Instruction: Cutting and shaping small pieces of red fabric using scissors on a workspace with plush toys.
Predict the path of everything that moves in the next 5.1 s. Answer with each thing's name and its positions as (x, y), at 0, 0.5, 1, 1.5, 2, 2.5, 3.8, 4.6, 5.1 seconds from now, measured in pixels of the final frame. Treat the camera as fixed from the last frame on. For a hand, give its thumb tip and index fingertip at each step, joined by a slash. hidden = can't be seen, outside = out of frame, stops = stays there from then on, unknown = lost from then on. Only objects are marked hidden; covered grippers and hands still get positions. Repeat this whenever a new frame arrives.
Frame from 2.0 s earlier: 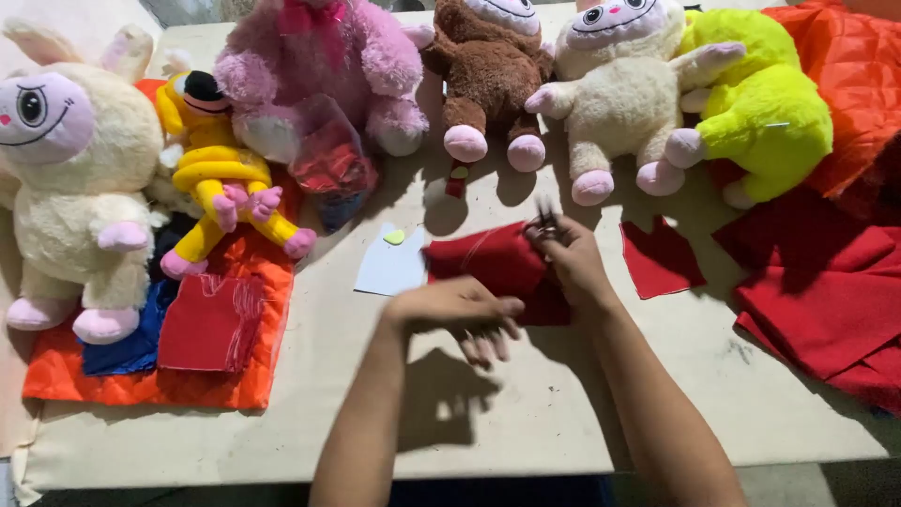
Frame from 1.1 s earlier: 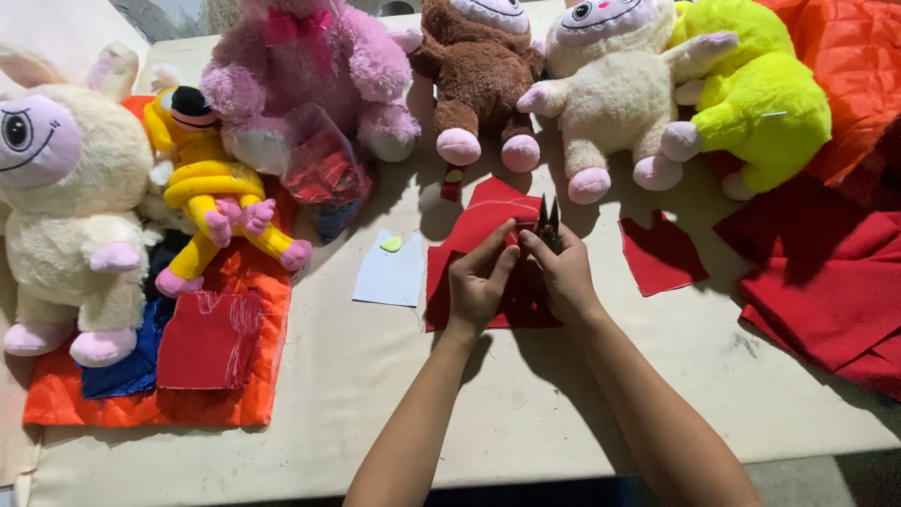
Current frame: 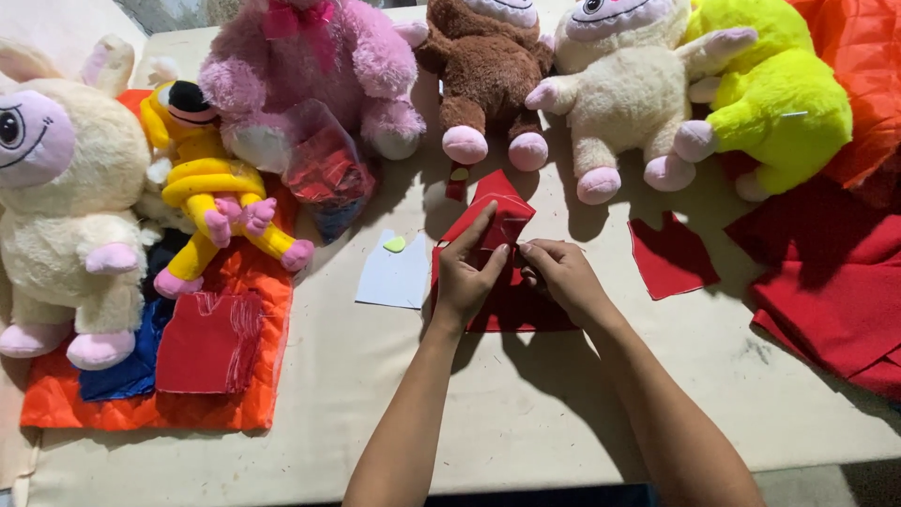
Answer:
chalk-marked red fabric piece: (497, 214) (500, 218) (502, 217) (497, 216) (489, 218) (501, 195) (501, 227) (511, 230) (514, 229)
black thread snips: (521, 253) (521, 257) (523, 256) (521, 257) (552, 229) (538, 247) (515, 264) stops
left hand: (508, 248)/(496, 203) (513, 254)/(490, 199) (518, 256)/(486, 195) (502, 240)/(479, 195) (489, 242)/(474, 196) (496, 235)/(494, 201) (491, 240)/(478, 198) (505, 252)/(489, 203) (511, 255)/(494, 204)
right hand: (524, 250)/(513, 260) (523, 246)/(518, 251) (521, 246)/(518, 253) (522, 242)/(518, 251) (550, 234)/(550, 220) (524, 261)/(537, 200) (514, 254)/(504, 271) (516, 247)/(518, 276) (518, 247)/(520, 275)

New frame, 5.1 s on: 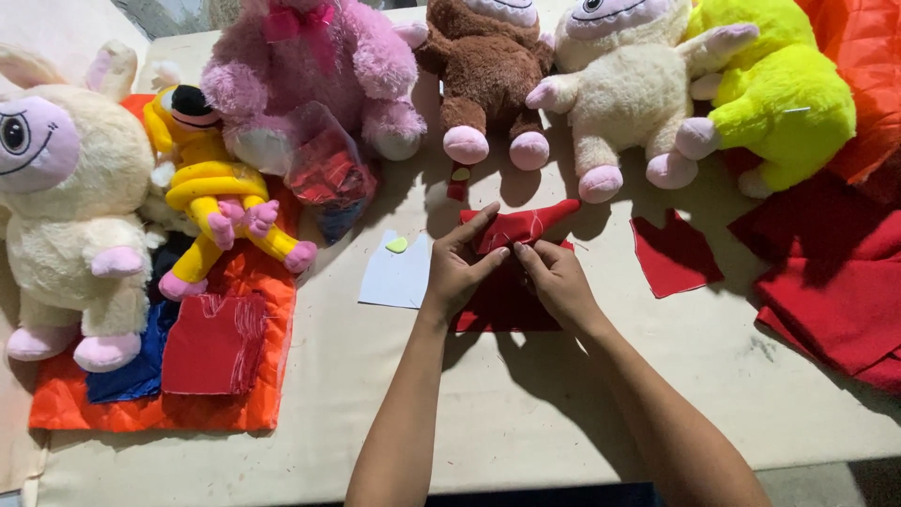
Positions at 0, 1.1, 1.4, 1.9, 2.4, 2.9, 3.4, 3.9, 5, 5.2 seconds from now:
chalk-marked red fabric piece: (515, 228) (514, 245) (509, 248) (510, 247) (513, 256) (519, 230) (521, 212) (501, 243) stops
black thread snips: (515, 256) (512, 276) (509, 283) (510, 286) (563, 236) (553, 238) (563, 228) (530, 257) (590, 210) (591, 209)
left hand: (512, 254)/(494, 203) (495, 280)/(499, 231) (488, 293)/(501, 242) (487, 300)/(506, 244) (485, 294)/(496, 230) (407, 207)/(405, 195) (408, 167)/(415, 177) (490, 233)/(502, 253) (456, 220)/(466, 218) (471, 225)/(480, 226)
right hand: (519, 245)/(522, 274) (506, 258)/(518, 286) (508, 270)/(522, 291) (502, 275)/(518, 298) (536, 262)/(547, 250) (543, 250)/(534, 230) (548, 238)/(539, 221) (517, 271)/(506, 247) (551, 242)/(551, 188) (553, 232)/(553, 188)

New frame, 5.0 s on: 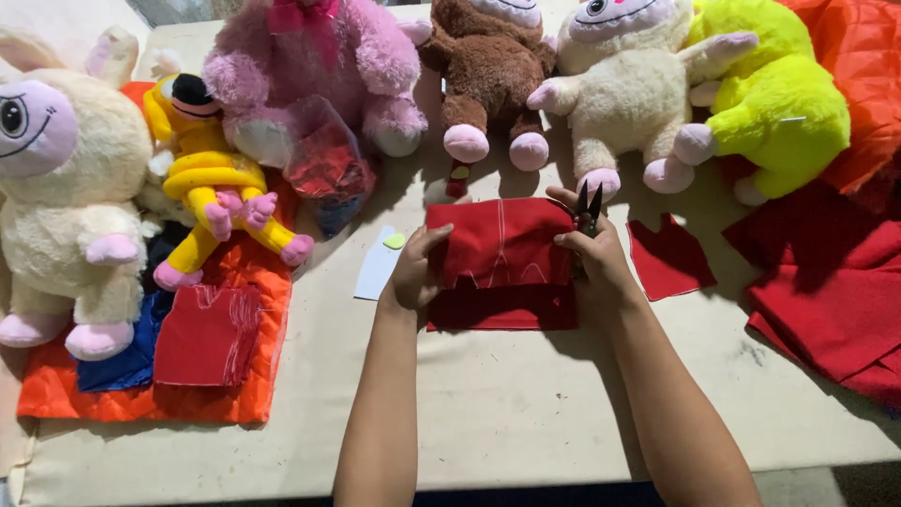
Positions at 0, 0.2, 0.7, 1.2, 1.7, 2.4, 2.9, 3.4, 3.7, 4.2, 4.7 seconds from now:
chalk-marked red fabric piece: (501, 242) (504, 245) (505, 235) (529, 238) (518, 238) (469, 206) (482, 216) stops
black thread snips: (587, 213) (588, 212) (606, 212) (616, 218) (598, 209) (527, 238) (517, 250) (521, 249) (522, 248) (523, 245) (524, 241)
left hand: (454, 219)/(464, 217) (469, 224)/(478, 226) (461, 220)/(433, 174) (493, 239)/(503, 228) (456, 222)/(473, 185) (469, 218)/(444, 198) (499, 233)/(471, 205) (506, 238)/(477, 209) (505, 238)/(474, 207) (511, 242)/(478, 205) (520, 247)/(485, 205)
right hand: (548, 243)/(549, 190) (550, 234)/(551, 190) (568, 209)/(577, 188) (579, 209)/(586, 195) (568, 214)/(563, 206) (536, 229)/(515, 239) (521, 238)/(504, 247) (525, 237)/(511, 248) (522, 238)/(508, 246) (527, 236)/(533, 234) (532, 234)/(544, 232)

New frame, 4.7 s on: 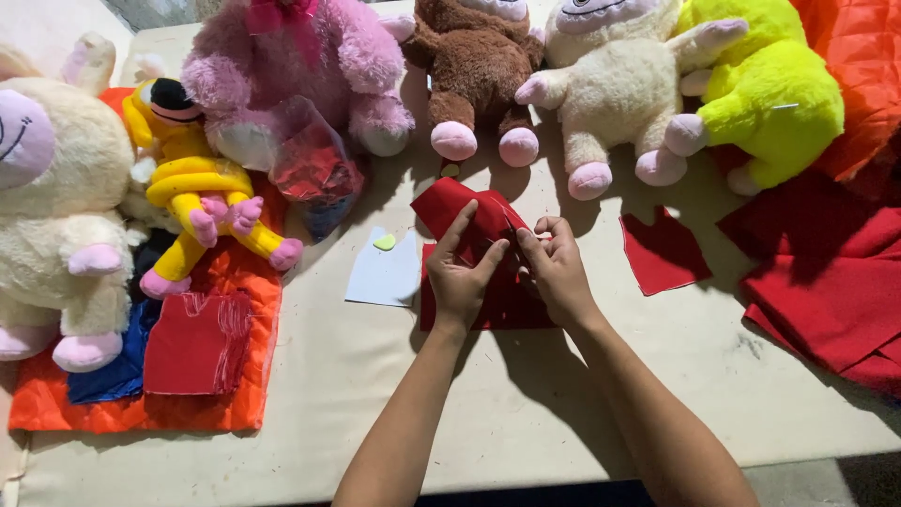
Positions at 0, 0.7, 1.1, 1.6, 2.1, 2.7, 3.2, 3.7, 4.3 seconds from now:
chalk-marked red fabric piece: (474, 220) (476, 220) (477, 219) (478, 219) (475, 220) (489, 207) (490, 208) (476, 200) (469, 206)
left hand: (510, 245)/(474, 203) (516, 248)/(479, 204) (519, 250)/(483, 204) (521, 252)/(485, 206) (500, 243)/(464, 198) (459, 217)/(450, 182) (408, 212)/(415, 192) (454, 218)/(446, 193) (476, 224)/(449, 189)
right hand: (523, 231)/(535, 229) (527, 228)/(537, 228) (529, 226)/(536, 227) (535, 226)/(539, 231) (524, 230)/(527, 228) (492, 260)/(503, 202) (502, 252)/(513, 197) (492, 263)/(493, 214) (506, 246)/(496, 246)

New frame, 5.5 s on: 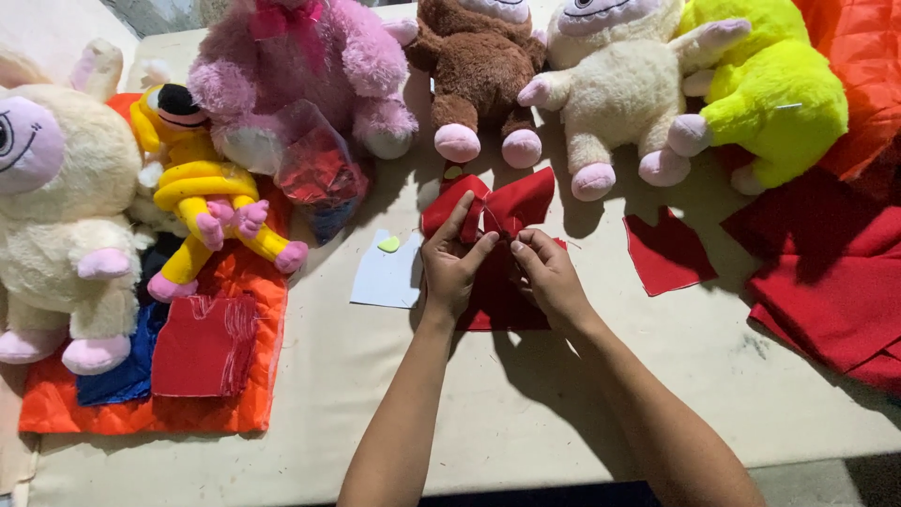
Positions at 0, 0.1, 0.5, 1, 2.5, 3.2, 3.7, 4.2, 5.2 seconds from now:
chalk-marked red fabric piece: (493, 207) (493, 208) (497, 208) (498, 207) (512, 217) (482, 208) (517, 238) (514, 222) (498, 245)
black thread snips: (510, 244) (510, 244) (514, 246) (516, 247) (521, 245) (531, 250) (558, 225) (564, 222) (552, 224)
left hand: (498, 236)/(466, 194) (497, 236)/(465, 191) (502, 239)/(472, 191) (506, 238)/(474, 188) (520, 254)/(490, 190) (499, 247)/(468, 191) (515, 264)/(499, 204) (321, 144)/(318, 134) (489, 245)/(467, 230)
right hand: (513, 244)/(508, 250) (512, 244)/(508, 252) (511, 243)/(513, 255) (513, 242)/(516, 255) (514, 235)/(507, 247) (527, 242)/(522, 244) (533, 243)/(537, 219) (537, 224)/(540, 218) (528, 236)/(530, 235)

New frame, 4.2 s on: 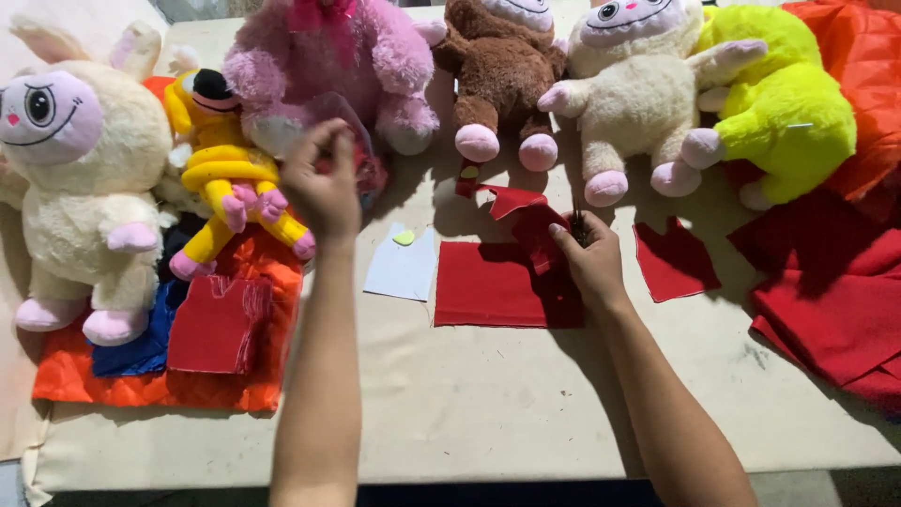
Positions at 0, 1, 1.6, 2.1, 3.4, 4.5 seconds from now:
chalk-marked red fabric piece: (528, 223) (512, 244) (507, 210) (551, 209) (509, 224) (495, 210)
black thread snips: (577, 225) (566, 227) (589, 226) (603, 225) (565, 226) (508, 254)
left hand: (349, 136)/(348, 125) (503, 243)/(483, 227) (467, 219)/(442, 188) (534, 256)/(538, 209) (501, 234)/(503, 201) (487, 233)/(477, 201)
right hand: (551, 226)/(554, 221) (543, 237)/(544, 236) (558, 221)/(561, 226) (576, 220)/(572, 225) (544, 229)/(541, 225) (518, 250)/(500, 255)

